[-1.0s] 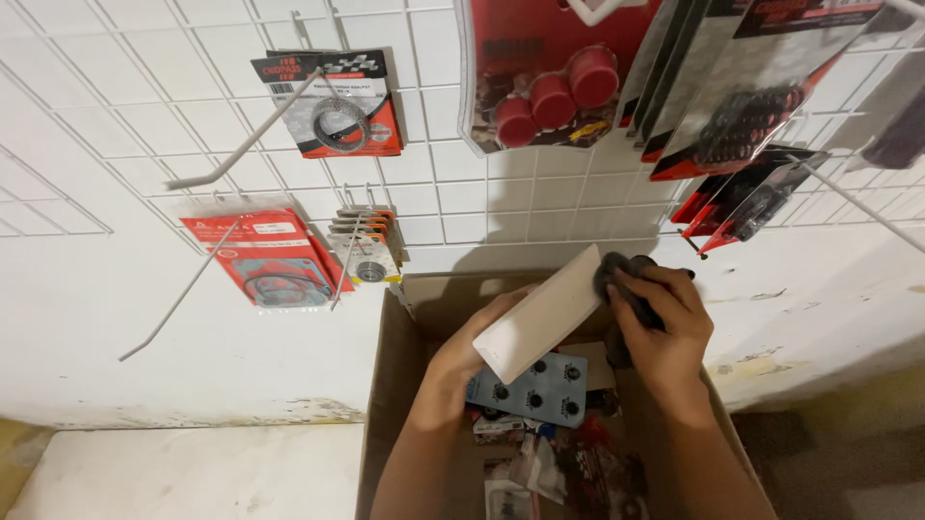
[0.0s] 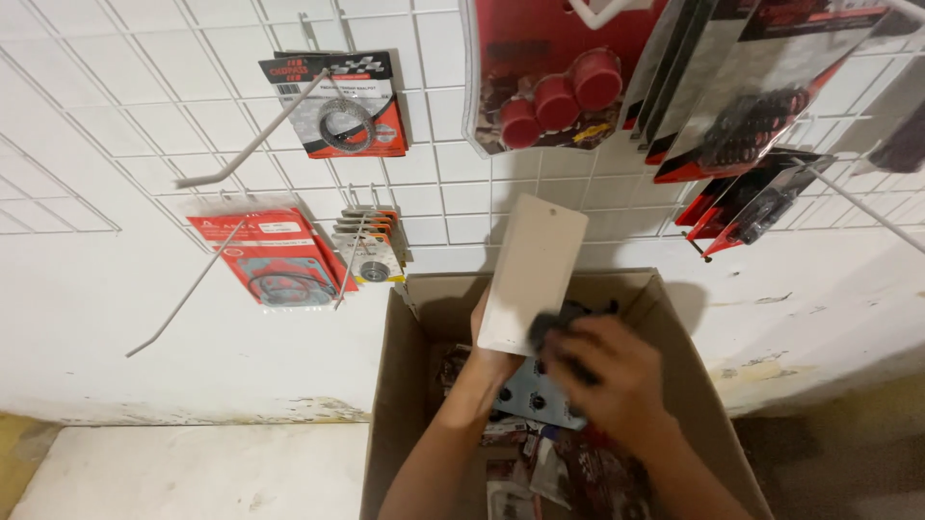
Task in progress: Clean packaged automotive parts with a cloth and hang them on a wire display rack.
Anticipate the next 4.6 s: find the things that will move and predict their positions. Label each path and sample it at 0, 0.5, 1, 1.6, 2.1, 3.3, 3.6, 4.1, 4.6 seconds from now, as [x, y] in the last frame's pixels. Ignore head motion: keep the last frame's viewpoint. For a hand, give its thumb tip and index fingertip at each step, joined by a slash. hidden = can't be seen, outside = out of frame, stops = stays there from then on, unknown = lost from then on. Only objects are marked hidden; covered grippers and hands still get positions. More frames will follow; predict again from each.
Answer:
black parts package with white card back: [532, 274] [516, 281] [565, 287] [586, 324] [572, 327] [566, 339] [559, 326] [551, 296] [580, 303]
dark cleaning cloth: [561, 335] [550, 356] [571, 339] [640, 304] [626, 303] [647, 299] [632, 305] [589, 323] [581, 335]
left hand: [513, 291]/[513, 260] [522, 315]/[499, 282] [533, 289]/[555, 257] [570, 309]/[598, 287] [561, 313]/[584, 298] [554, 311]/[579, 307] [544, 302]/[575, 296] [540, 295]/[564, 281] [543, 300]/[568, 283]
right hand: [550, 357]/[556, 343] [548, 368]/[557, 351] [560, 364]/[566, 341] [613, 321]/[625, 302] [594, 325]/[606, 311] [635, 295]/[641, 289] [614, 307]/[623, 295] [574, 345]/[581, 328] [575, 346]/[582, 330]

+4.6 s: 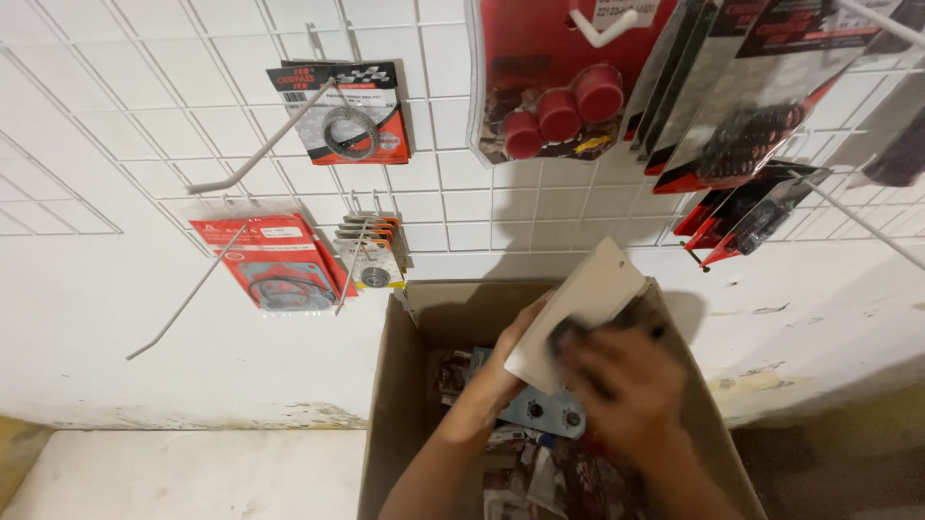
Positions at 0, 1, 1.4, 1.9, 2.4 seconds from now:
black parts package with white card back: [575, 311] [584, 348] [570, 309] [518, 267] [631, 266]
dark cleaning cloth: [575, 342] [650, 297] [609, 318] [555, 417] [528, 473]
left hand: [539, 308]/[564, 291] [586, 315]/[603, 304] [540, 302]/[569, 286] [492, 270]/[521, 241] [629, 329]/[584, 242]
right hand: [570, 354]/[576, 338] [622, 298]/[632, 292] [593, 335]/[605, 325] [554, 381]/[542, 372] [634, 306]/[641, 252]

